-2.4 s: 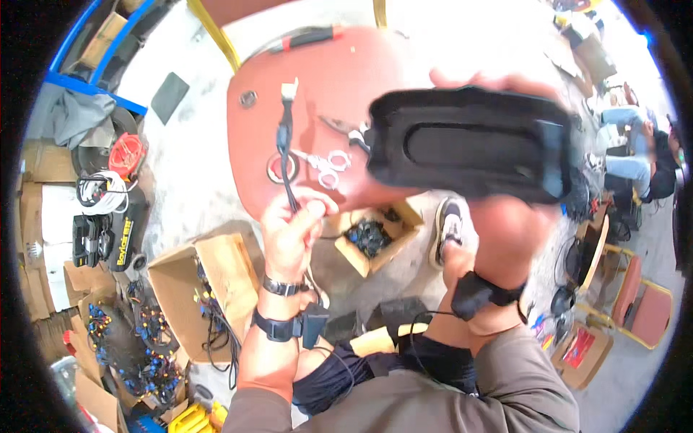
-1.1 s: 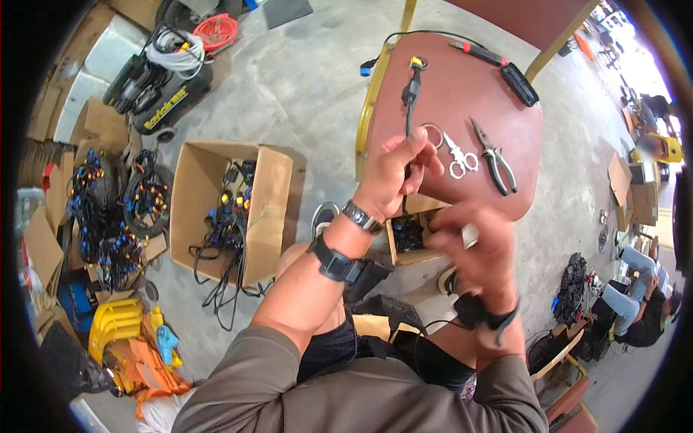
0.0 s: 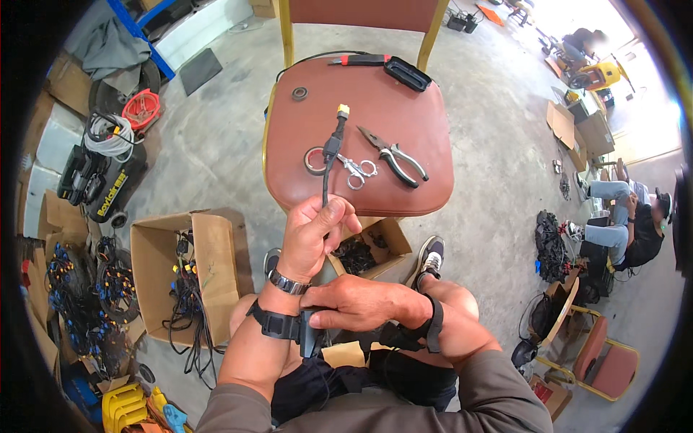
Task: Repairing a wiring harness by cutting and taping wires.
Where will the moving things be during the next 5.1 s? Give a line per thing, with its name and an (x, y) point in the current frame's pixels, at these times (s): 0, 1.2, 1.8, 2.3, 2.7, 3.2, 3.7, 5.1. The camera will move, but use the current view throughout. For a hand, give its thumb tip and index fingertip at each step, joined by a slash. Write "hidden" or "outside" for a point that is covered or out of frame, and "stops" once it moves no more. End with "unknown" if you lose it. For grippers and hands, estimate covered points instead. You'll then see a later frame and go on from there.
black wiring harness with yellow connector: (327, 175) (311, 173) (349, 181) (385, 219) (381, 218) (360, 199) (357, 197) (387, 225)
left hand: (334, 198)/(349, 211) (325, 190)/(338, 200) (345, 195)/(364, 217) (370, 227)/(381, 249) (370, 224)/(382, 244) (344, 205)/(365, 231) (345, 200)/(363, 228) (376, 234)/(368, 249)
right hand: (314, 323)/(308, 312) (307, 326)/(307, 309) (323, 352)/(301, 320) (330, 347)/(317, 320) (332, 353)/(309, 326) (325, 347)/(299, 319) (323, 347)/(306, 322) (319, 360)/(307, 332)

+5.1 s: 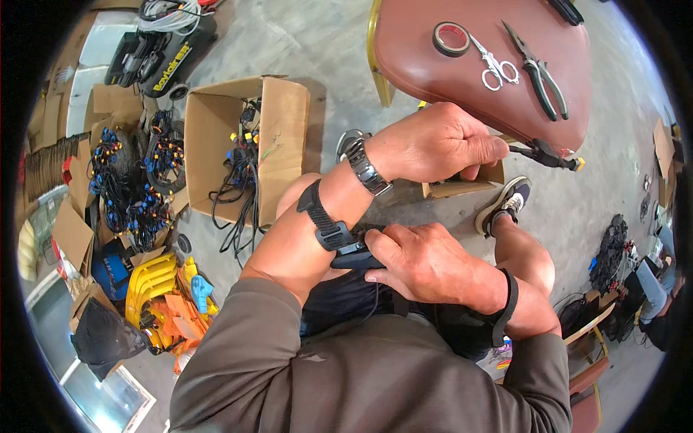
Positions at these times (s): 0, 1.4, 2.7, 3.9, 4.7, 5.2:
black wiring harness with yellow connector: (515, 149) (517, 149) (467, 57) (493, 162) (537, 241) (502, 262)
left hand: (504, 154)/(481, 167) (507, 150)/(481, 168) (450, 59)/(467, 95) (503, 233)/(511, 199) (513, 254)/(527, 222) (508, 262)/(520, 233)
right hand: (379, 278)/(377, 241) (388, 235)/(378, 208) (572, 27)/(576, 22) (575, 82)/(540, 61) (596, 104)/(570, 74) (486, 108)/(483, 104)

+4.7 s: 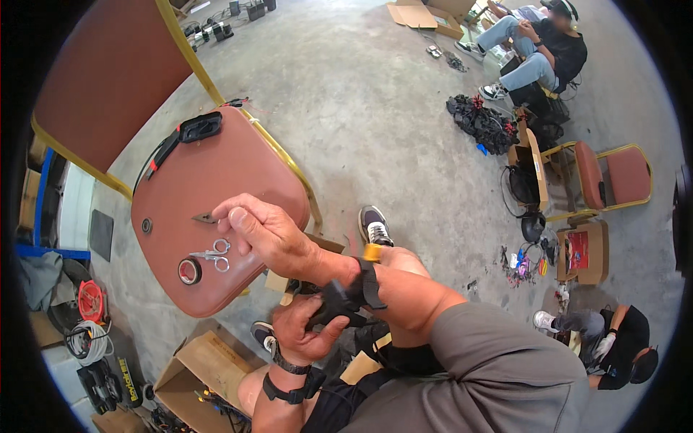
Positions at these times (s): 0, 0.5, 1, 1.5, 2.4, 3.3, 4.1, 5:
black wiring harness with yellow connector: (352, 290) (349, 331) (349, 335) (343, 332) (347, 339) (354, 322) (217, 276) (213, 275)
left hand: (349, 318)/(326, 298) (356, 322)/(332, 308) (357, 327)/(336, 317) (350, 323)/(336, 302) (349, 326)/(336, 313) (347, 310)/(324, 294) (233, 279)/(238, 279) (237, 276)/(227, 264)
right hand: (236, 209)/(218, 213) (228, 293)/(231, 284) (249, 315)/(245, 298) (250, 306)/(245, 289) (244, 291)/(247, 277) (246, 280)/(250, 270) (245, 271)/(240, 269) (249, 260)/(235, 246)

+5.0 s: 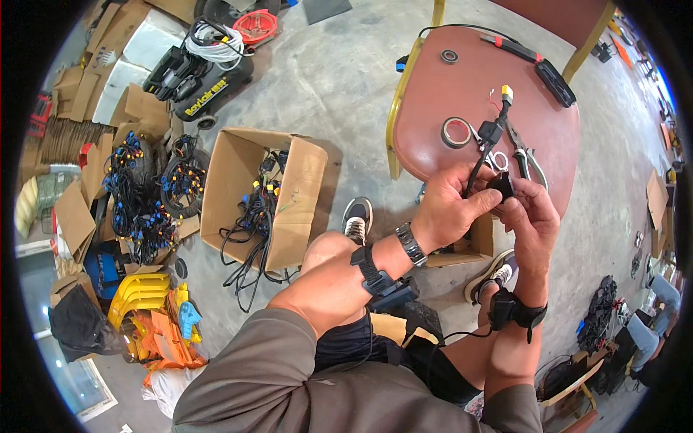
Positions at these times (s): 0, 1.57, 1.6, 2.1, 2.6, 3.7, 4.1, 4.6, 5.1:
black wiring harness with yellow connector: (478, 166) (482, 170) (482, 170) (483, 170) (480, 181) (484, 160) (498, 167) (520, 222) (517, 214)
small black plastic cap: (501, 186) (505, 189) (505, 189) (505, 188) (539, 168) hidden hidden hidden hidden
left hand: (497, 196)/(496, 177) (504, 209)/(497, 191) (504, 209)/(497, 190) (500, 207)/(496, 189) (492, 217)/(491, 201) (496, 189)/(494, 182) (479, 168)/(494, 189) (511, 230)/(509, 241) (499, 244)/(510, 240)
right hand: (511, 201)/(513, 179) (501, 208)/(514, 175) (500, 208)/(513, 176) (497, 208)/(512, 175) (538, 181)/(550, 157) (563, 93)/(567, 75) (540, 156)/(534, 145) (558, 219)/(541, 185) (551, 208)/(549, 188)

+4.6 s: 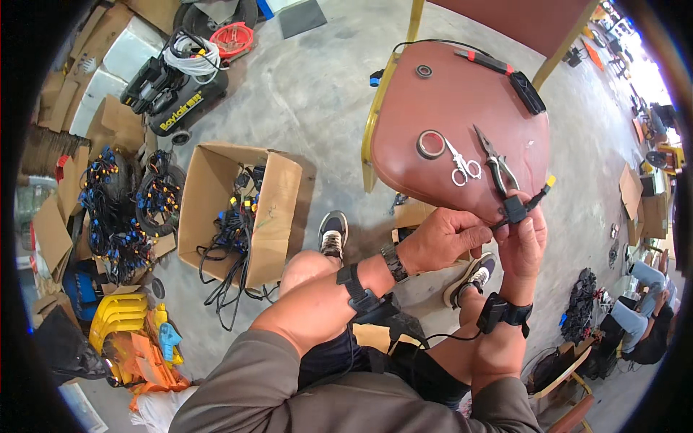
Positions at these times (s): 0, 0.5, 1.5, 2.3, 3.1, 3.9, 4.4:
black wiring harness with yellow connector: (496, 225) (493, 218) (412, 139) (458, 163) (424, 158) (417, 163) (426, 170)
small silver scissors: (460, 163) (460, 163) (463, 169) (461, 190) (462, 153) stops
left hand: (488, 233)/(486, 244) (478, 247)/(488, 242) (398, 166)/(420, 160) (449, 191)/(460, 180) (434, 188)/(438, 159) (419, 184)/(429, 166) (420, 171)/(432, 170)
right hand: (533, 220)/(514, 190) (525, 210)/(523, 192) (469, 183)/(473, 170) (454, 213)/(461, 182) (438, 214)/(440, 200) (441, 214)/(446, 211) (446, 221)/(444, 228)

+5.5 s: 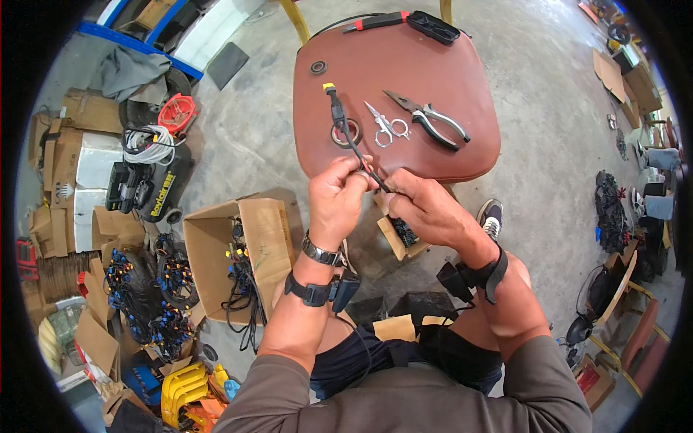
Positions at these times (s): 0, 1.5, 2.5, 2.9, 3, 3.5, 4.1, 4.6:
black wiring harness with yellow connector: (360, 157) (418, 230) (377, 180) (377, 189) (377, 188) (360, 190) (358, 180) (360, 182)
left hand: (363, 174)/(367, 153) (431, 249)/(419, 270) (370, 190)/(371, 182) (372, 203)/(371, 192) (370, 200)/(371, 191) (362, 176)/(360, 182) (349, 163)/(351, 168) (339, 165)/(353, 167)
right hand: (393, 203)/(390, 193) (419, 151)/(426, 150) (412, 196)/(405, 196) (400, 223)/(391, 219) (397, 222)/(389, 216) (395, 215)/(399, 213) (389, 212)/(401, 209) (379, 207)/(397, 203)

